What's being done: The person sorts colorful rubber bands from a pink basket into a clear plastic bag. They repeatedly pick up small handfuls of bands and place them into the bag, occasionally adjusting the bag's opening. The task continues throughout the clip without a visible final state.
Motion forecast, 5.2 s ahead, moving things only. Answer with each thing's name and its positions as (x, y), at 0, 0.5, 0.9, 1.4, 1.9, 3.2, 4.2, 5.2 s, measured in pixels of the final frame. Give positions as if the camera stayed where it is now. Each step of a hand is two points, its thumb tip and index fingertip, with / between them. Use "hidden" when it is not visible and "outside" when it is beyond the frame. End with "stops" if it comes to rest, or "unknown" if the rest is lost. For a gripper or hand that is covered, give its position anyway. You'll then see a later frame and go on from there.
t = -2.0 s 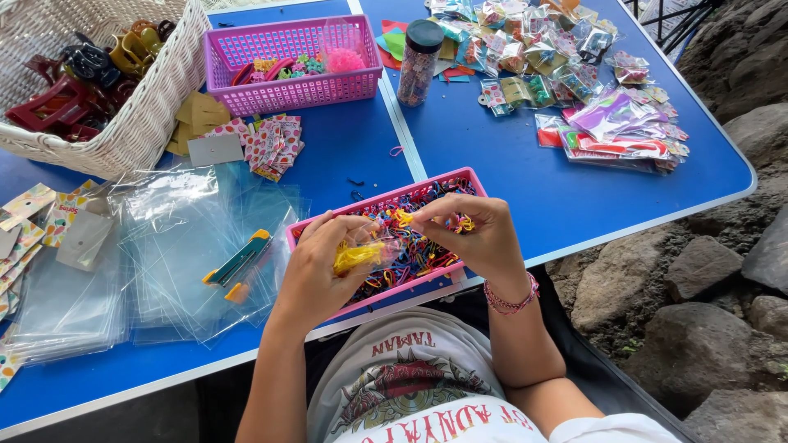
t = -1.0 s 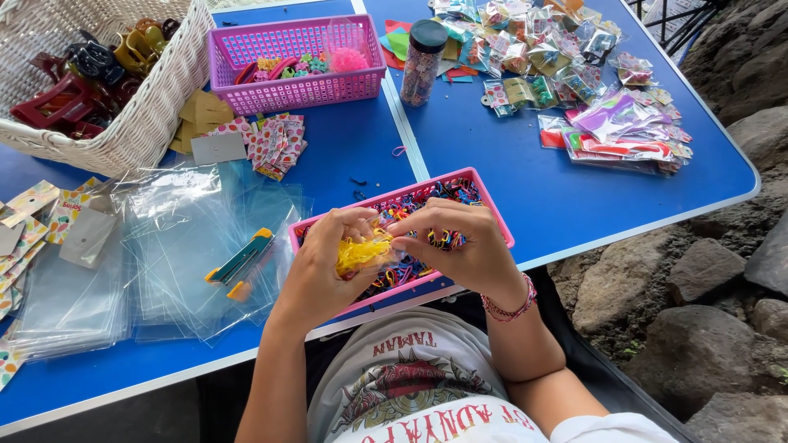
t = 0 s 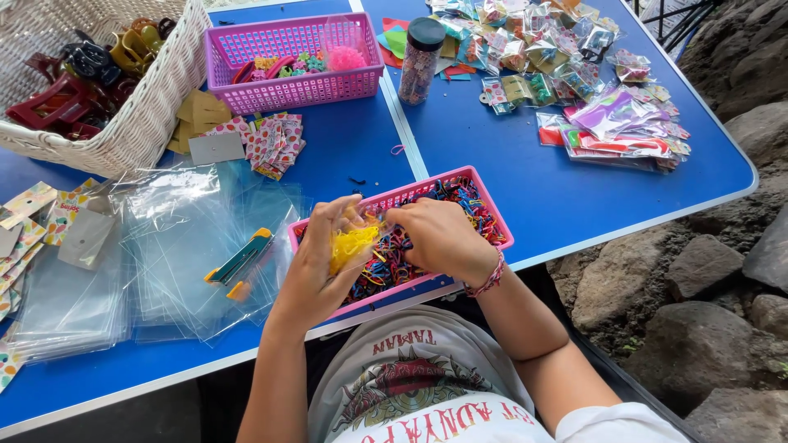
right hand: (411, 257)/(388, 223) (412, 236)/(403, 220) (451, 219)/(442, 213) (457, 230)/(449, 212) (457, 219)/(450, 216) (404, 230)/(398, 216) (476, 211)/(466, 206) (461, 215)/(449, 214)

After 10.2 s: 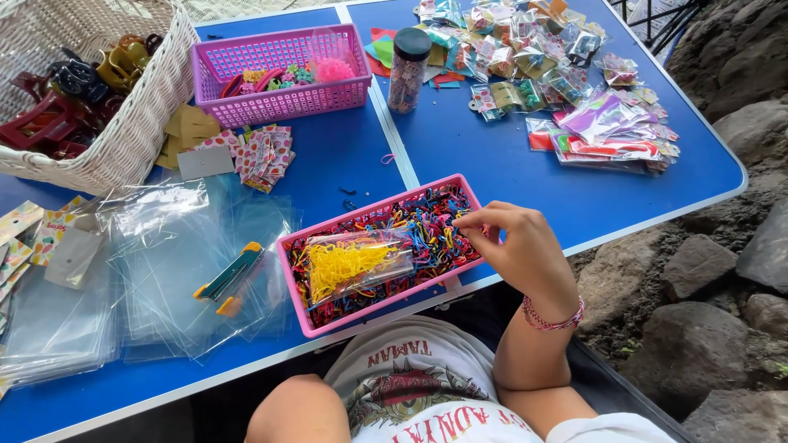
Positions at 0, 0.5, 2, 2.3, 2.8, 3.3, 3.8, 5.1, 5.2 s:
small pinch of yellow rubber bands: hidden hidden hidden hidden (451, 235) (452, 230) (453, 211) (379, 247) (381, 247)
right hand: (465, 230)/(455, 228) (456, 228)/(453, 224) (459, 240)/(455, 234) (452, 248)/(452, 240) (459, 238)/(456, 235) (460, 233)/(453, 227) (460, 218)/(449, 210) (402, 241)/(383, 246) (399, 242)/(383, 246)

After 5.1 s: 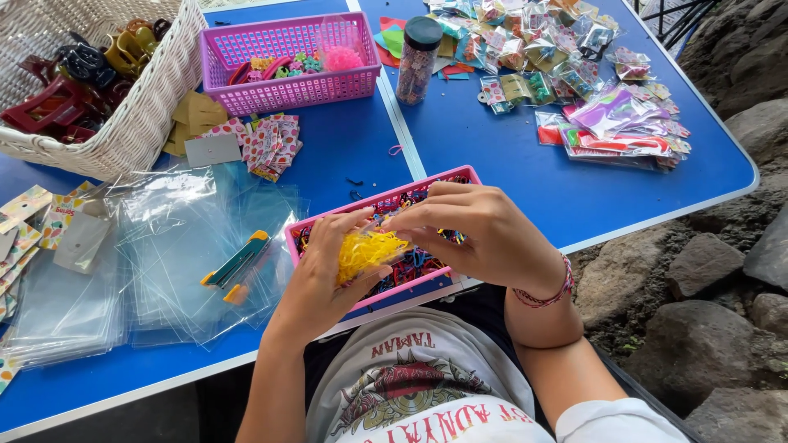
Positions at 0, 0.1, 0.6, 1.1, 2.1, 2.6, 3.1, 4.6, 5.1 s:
clear plastic bag of yellow rubber bands: (368, 250) (367, 249) (354, 238) (357, 236) (357, 238) (358, 236) (360, 235) (344, 231) (346, 233)
left hand: (382, 276)/(370, 216) (381, 276)/(369, 216) (372, 256)/(354, 208) (373, 255)/(354, 205) (372, 259)/(355, 209) (373, 260)/(357, 210) (376, 258)/(359, 208) (361, 246)/(347, 211) (362, 250)/(348, 215)
right hand: (409, 226)/(390, 230) (406, 227)/(390, 230) (403, 257)/(395, 236) (404, 254)/(387, 227) (455, 220)/(435, 214) (440, 238)/(423, 236) (456, 253)/(417, 206) (398, 242)/(371, 227) (439, 244)/(424, 250)

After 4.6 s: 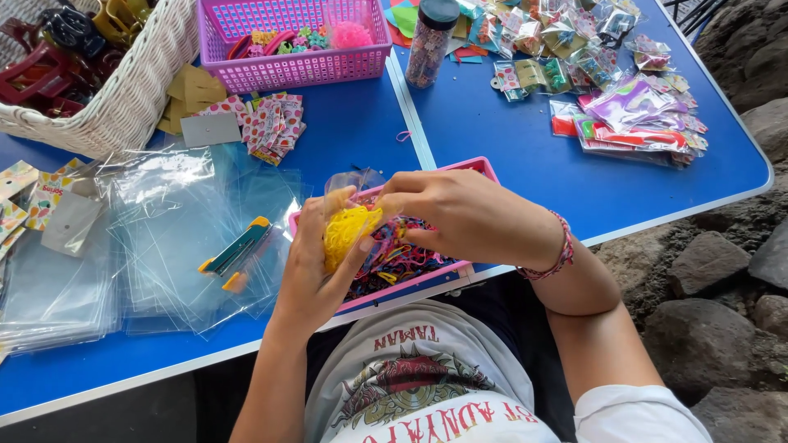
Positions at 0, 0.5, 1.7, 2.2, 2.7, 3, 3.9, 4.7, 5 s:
right hand: (407, 239)/(379, 221) (448, 240)/(432, 246) (450, 225)/(431, 212) (459, 233)/(439, 222) (467, 216)/(447, 205) (468, 217)/(455, 211) (465, 210)/(458, 205) (494, 184)/(473, 190) (494, 182)/(469, 190)

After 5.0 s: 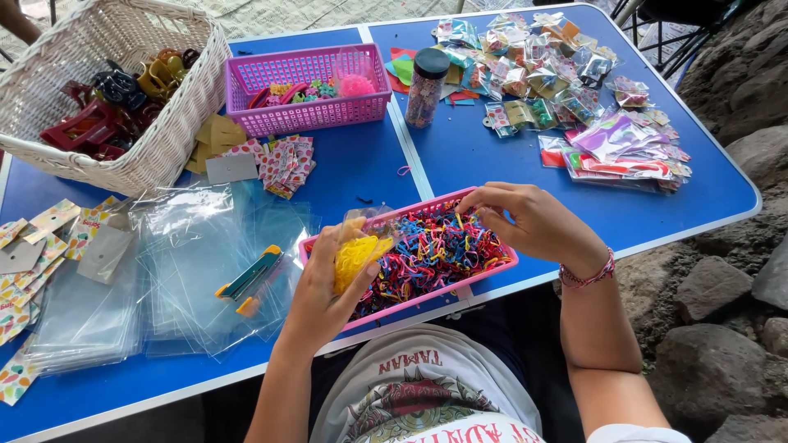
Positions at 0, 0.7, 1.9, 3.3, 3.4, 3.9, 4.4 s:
clear plastic bag of yellow rubber bands: (359, 252) (360, 255) (363, 261) (369, 266) stops
left hand: (379, 271)/(364, 233) (379, 272)/(365, 235) (379, 280)/(365, 243) (385, 289)/(370, 237) stops
right hand: (484, 212)/(461, 220) (474, 216)/(459, 220) (451, 238)/(439, 228) (452, 223)/(442, 222) (453, 229)/(445, 228) (445, 233)/(444, 232) (456, 230)/(453, 222)

